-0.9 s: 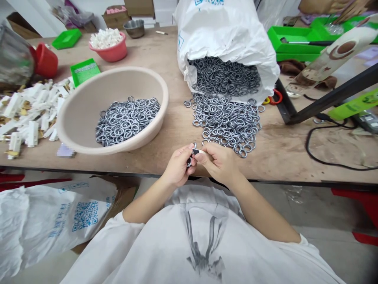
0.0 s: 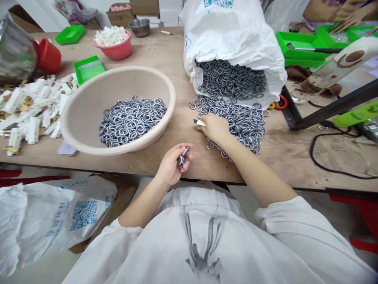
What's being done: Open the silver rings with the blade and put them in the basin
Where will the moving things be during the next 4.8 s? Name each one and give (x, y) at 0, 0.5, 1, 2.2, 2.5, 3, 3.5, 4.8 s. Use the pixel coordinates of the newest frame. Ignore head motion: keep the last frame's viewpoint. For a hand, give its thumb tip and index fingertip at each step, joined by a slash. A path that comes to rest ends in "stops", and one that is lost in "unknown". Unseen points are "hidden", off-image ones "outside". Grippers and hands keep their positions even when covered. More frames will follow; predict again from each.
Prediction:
small blade with white handle: (200, 122) (210, 139) (202, 141) (203, 126) (201, 122) (209, 142) (200, 153) (208, 144)
bunch of silver rings: (181, 160) (194, 159) (196, 159) (192, 166) (182, 160) (194, 158) (191, 165) (193, 164)
silver ring: hidden (201, 145) (199, 145) (199, 157) (183, 152) hidden hidden hidden
left hand: (188, 147)/(191, 148) (201, 141)/(198, 150) (201, 141)/(199, 152) (200, 152)/(201, 157) (187, 142)/(189, 149) (199, 143)/(197, 153) (198, 141)/(195, 155) (200, 145)/(197, 152)
right hand: (199, 127)/(200, 125) (201, 138)/(203, 143) (197, 147)/(197, 144) (199, 131)/(203, 129) (200, 125)/(202, 125) (201, 143)/(201, 145) (199, 156)/(201, 159) (200, 145)/(202, 151)

